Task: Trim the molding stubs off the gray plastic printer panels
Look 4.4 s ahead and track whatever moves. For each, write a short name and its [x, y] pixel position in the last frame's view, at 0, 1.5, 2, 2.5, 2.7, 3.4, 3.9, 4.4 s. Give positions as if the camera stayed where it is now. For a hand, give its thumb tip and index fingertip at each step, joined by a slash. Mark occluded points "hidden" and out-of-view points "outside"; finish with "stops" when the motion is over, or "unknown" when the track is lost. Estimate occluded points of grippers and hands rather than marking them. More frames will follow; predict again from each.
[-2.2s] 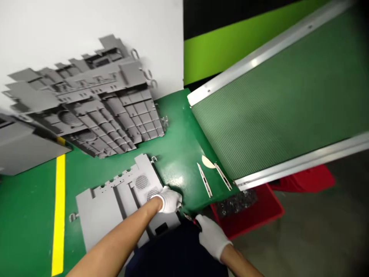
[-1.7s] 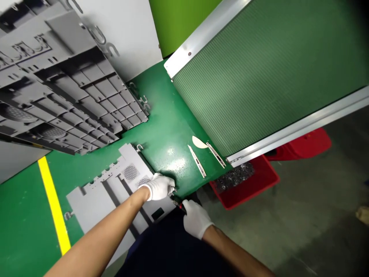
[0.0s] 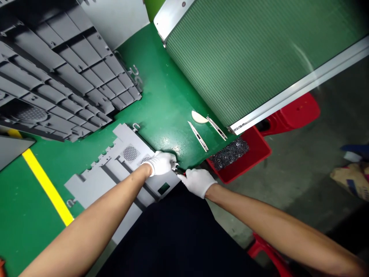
gray plastic printer panel: [118, 178] [117, 173] [124, 183] [127, 191] [129, 189] [123, 185] stops
red and black cutting pliers: [181, 172] [199, 175] [199, 183] [163, 157] [150, 148] [147, 145] [147, 144] [145, 142]
left hand: [175, 166]/[174, 168] [204, 155]/[208, 147] [143, 126]/[136, 132] [149, 132]/[145, 137] stops
right hand: [179, 176]/[189, 178] [198, 169]/[195, 183] [194, 199]/[193, 187] unknown

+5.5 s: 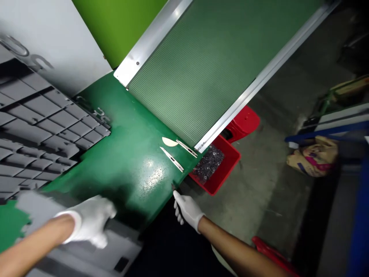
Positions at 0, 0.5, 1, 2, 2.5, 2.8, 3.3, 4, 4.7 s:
gray plastic printer panel: [78, 242] hidden hidden [91, 243] [88, 244] [90, 243] [88, 246] [90, 246] [92, 242]
red and black cutting pliers: [175, 191] [156, 185] [158, 207] [154, 199] stops
right hand: [175, 191]/[175, 207] [157, 188]/[160, 201] [158, 208]/[167, 214] [150, 204]/[163, 199] [150, 204]/[162, 206] [149, 205]/[161, 204] [148, 205]/[161, 202] [151, 201]/[163, 200] [149, 198]/[158, 206]

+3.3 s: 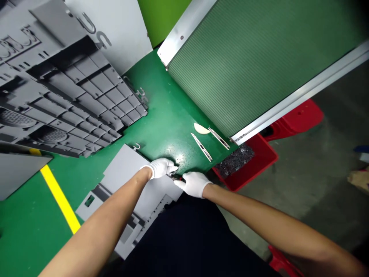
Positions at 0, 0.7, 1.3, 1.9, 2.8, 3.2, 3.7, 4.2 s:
gray plastic printer panel: [129, 200] [131, 200] [131, 198] [135, 198] [140, 198] stops
red and black cutting pliers: [178, 178] [179, 177] [180, 178] [148, 161] [149, 160] [148, 159] stops
left hand: [179, 170]/[168, 172] [178, 164]/[168, 168] [141, 140]/[136, 148] [144, 146]/[139, 155] [151, 149]/[146, 153] [151, 149]/[145, 153] [151, 147]/[147, 152] [151, 145]/[145, 150]
right hand: [175, 181]/[185, 183] [178, 179]/[188, 182] [178, 176]/[183, 185] [146, 163]/[156, 168] [146, 162]/[156, 168] [146, 162]/[157, 168] [145, 161]/[156, 166] [145, 160]/[156, 163]

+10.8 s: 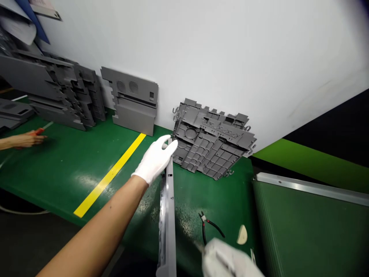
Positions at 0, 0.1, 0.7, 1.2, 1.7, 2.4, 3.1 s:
gray plastic printer panel: [167, 215] [166, 211] [169, 208] [170, 210] stops
metal trimming knife: hidden [213, 231] [180, 160] [182, 161] [180, 161] [183, 165] [179, 170]
left hand: [176, 143]/[171, 137] [177, 140]/[179, 142] [178, 135]/[180, 149] stops

